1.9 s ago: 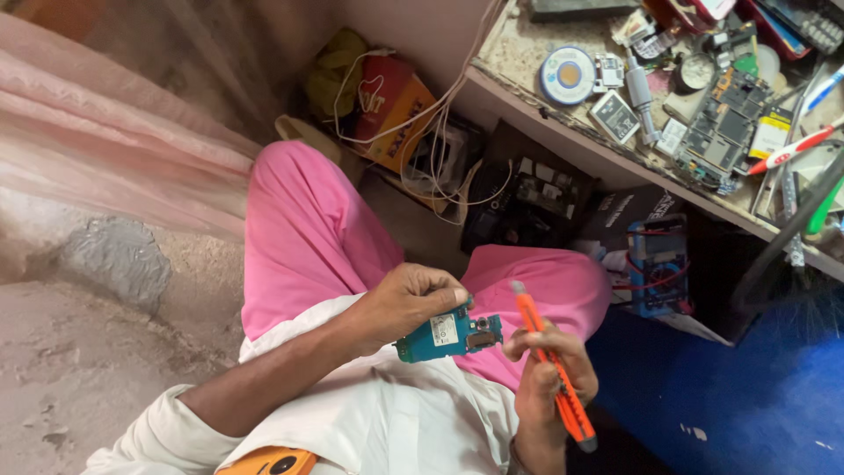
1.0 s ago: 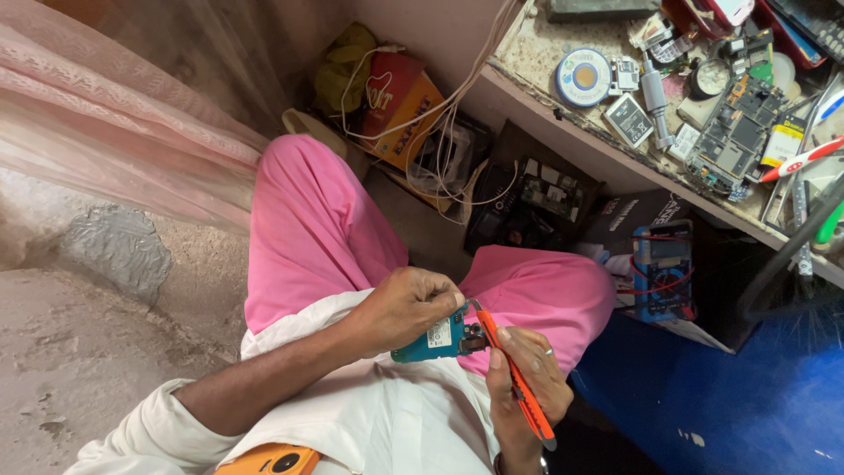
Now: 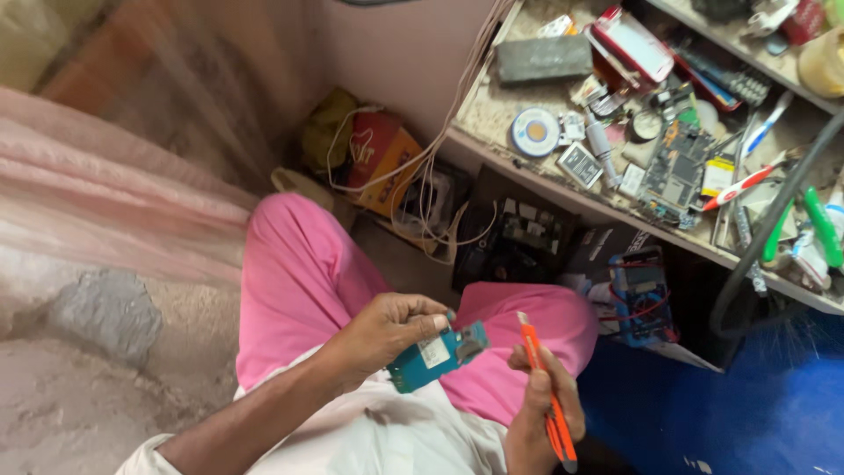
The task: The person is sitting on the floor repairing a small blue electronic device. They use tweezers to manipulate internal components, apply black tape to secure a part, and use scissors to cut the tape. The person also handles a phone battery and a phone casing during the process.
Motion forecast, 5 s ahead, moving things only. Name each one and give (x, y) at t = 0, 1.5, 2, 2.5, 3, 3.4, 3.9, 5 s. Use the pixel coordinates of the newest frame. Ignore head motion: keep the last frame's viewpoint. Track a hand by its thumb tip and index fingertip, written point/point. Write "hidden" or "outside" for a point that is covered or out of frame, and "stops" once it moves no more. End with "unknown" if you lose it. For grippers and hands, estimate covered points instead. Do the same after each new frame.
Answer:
blue phone circuit board: (435, 356) (570, 201) (579, 125) stops
orange utility knife: (546, 392) (622, 259) (642, 155) (654, 157) (598, 259) (649, 289) (806, 214) (807, 106)
left hand: (442, 320)/(451, 322) (483, 244)/(471, 205) (420, 252)/(415, 225) (400, 264)/(400, 245) (406, 293)/(399, 301) (392, 287)/(393, 278) (313, 273)/(308, 256) (305, 260)/(302, 256)
right hand: (539, 372)/(542, 347) (587, 242)/(635, 217) (607, 162)/(637, 119) (614, 164)/(654, 119) (545, 254)/(606, 220) (644, 275)/(667, 240) (776, 212)/(784, 216) (795, 123)/(802, 122)

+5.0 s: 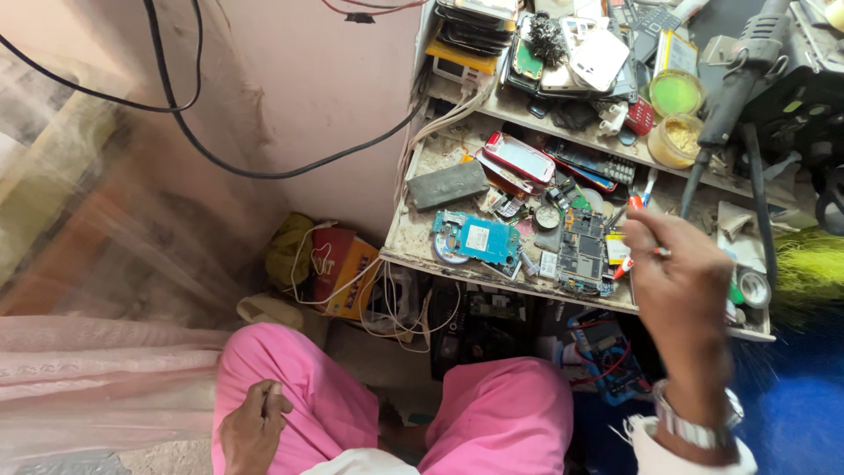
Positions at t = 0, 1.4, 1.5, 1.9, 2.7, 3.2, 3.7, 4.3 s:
orange utility knife: (636, 206) (646, 238) stops
small beige card of tiny parts: hidden (442, 355) (438, 364) (429, 370) (424, 383) (433, 378) (430, 370) (433, 242)
left hand: (279, 391)/(277, 386) (422, 367)/(427, 340) (431, 364)/(437, 352) (424, 362)/(429, 363) (431, 385)/(430, 377) (438, 378)/(437, 372) (429, 364)/(434, 345) (431, 250)/(433, 220)
right hand: (627, 224)/(636, 219) (465, 351)/(454, 353) (458, 362)/(448, 364) (448, 377)/(451, 368) (442, 380)/(444, 379) (454, 370)/(452, 372) (470, 356)/(462, 363) (505, 257)/(499, 261)

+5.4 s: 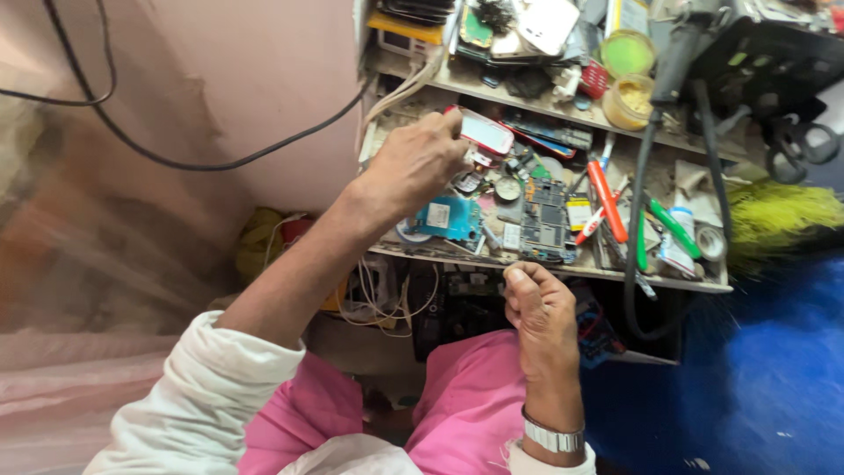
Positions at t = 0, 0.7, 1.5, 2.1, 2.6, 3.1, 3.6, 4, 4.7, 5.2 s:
metal tweezers: hidden hidden hidden (603, 255) (657, 273) (572, 251) (470, 267) (455, 267) stops
left hand: (467, 164)/(453, 154) (437, 265)/(443, 246) (424, 254)/(429, 240) (395, 246)/(396, 236) (390, 241)/(388, 232) (397, 242)/(399, 231) stops
right hand: (513, 271)/(506, 275) (467, 250)/(459, 255) (451, 246)/(442, 249) (594, 260)/(605, 264) (681, 303)/(678, 308) (538, 277)/(542, 251) (439, 251)/(444, 241) (418, 246)/(421, 238) stops

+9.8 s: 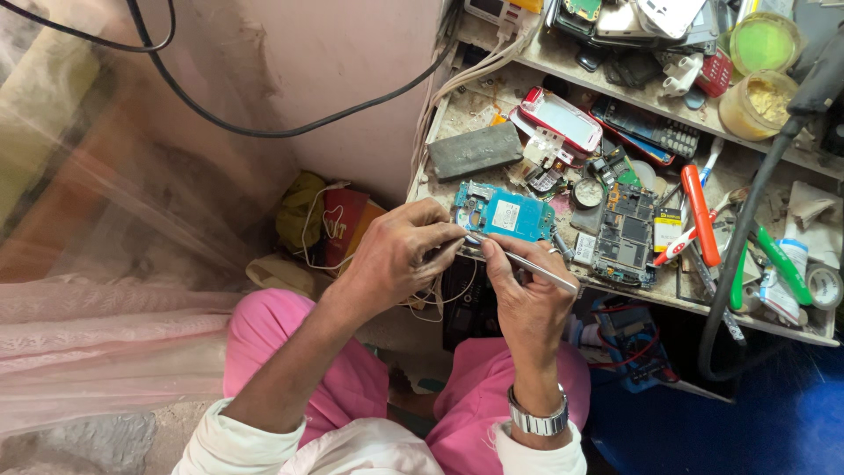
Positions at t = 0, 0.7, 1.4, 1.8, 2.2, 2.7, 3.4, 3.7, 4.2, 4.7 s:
small beige card of tiny parts: (542, 146) (542, 146) (542, 146) (542, 146) (542, 146) (542, 146) (547, 143) (526, 250) (513, 272) (510, 274)
metal tweezers: (530, 265) (531, 262) (531, 259) (538, 263) (550, 267) (602, 300) (660, 355) (655, 355) (596, 352) (562, 366)
left hand: (455, 252)/(464, 229) (455, 253)/(464, 230) (455, 253)/(464, 230) (455, 250)/(462, 230) (455, 251)/(461, 230) (497, 219)/(508, 191) (560, 141)/(553, 144) (523, 239)/(531, 226) (499, 266)/(519, 254) (494, 270)/(514, 260)
right hand: (487, 244)/(493, 233) (489, 240)/(496, 232) (488, 241)/(495, 232) (496, 242)/(500, 236) (508, 245)/(506, 238) (565, 276)/(564, 267) (626, 323)/(628, 314) (618, 324)/(619, 313) (551, 310)/(561, 302) (528, 312)/(541, 305)

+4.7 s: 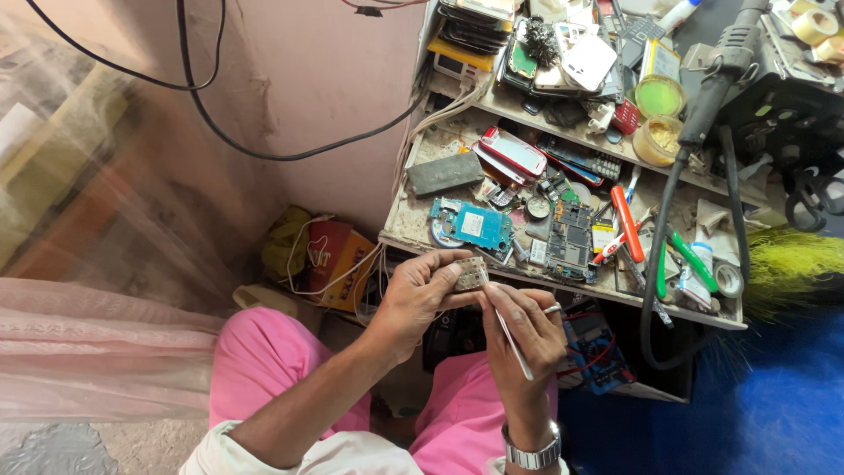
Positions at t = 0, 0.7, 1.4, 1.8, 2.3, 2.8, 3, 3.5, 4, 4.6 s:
small beige card of tiny parts: (471, 273) (470, 272) (493, 221) (567, 200) hidden hidden hidden hidden hidden hidden
metal tweezers: (509, 334) (518, 333) (704, 236) (706, 219) (740, 220) (831, 304) (841, 360) (651, 396) (654, 410) (646, 395)
left hand: (456, 265)/(472, 259) (454, 261)/(470, 255) (485, 206)/(495, 205) (565, 190)/(570, 187) (653, 193)/(650, 191) (644, 187)/(642, 168) (554, 295)/(572, 277) (504, 389)/(524, 374) outside/(558, 463) (563, 356)/(581, 324)
right hand: (481, 293)/(490, 284) (496, 294)/(504, 287) (672, 215)/(679, 214) (675, 213)/(679, 205) (715, 204)/(709, 204) (806, 285)/(767, 282) (827, 343)/(777, 333) (631, 391)/(613, 378) (635, 404)/(619, 391) (627, 393)/(611, 378)

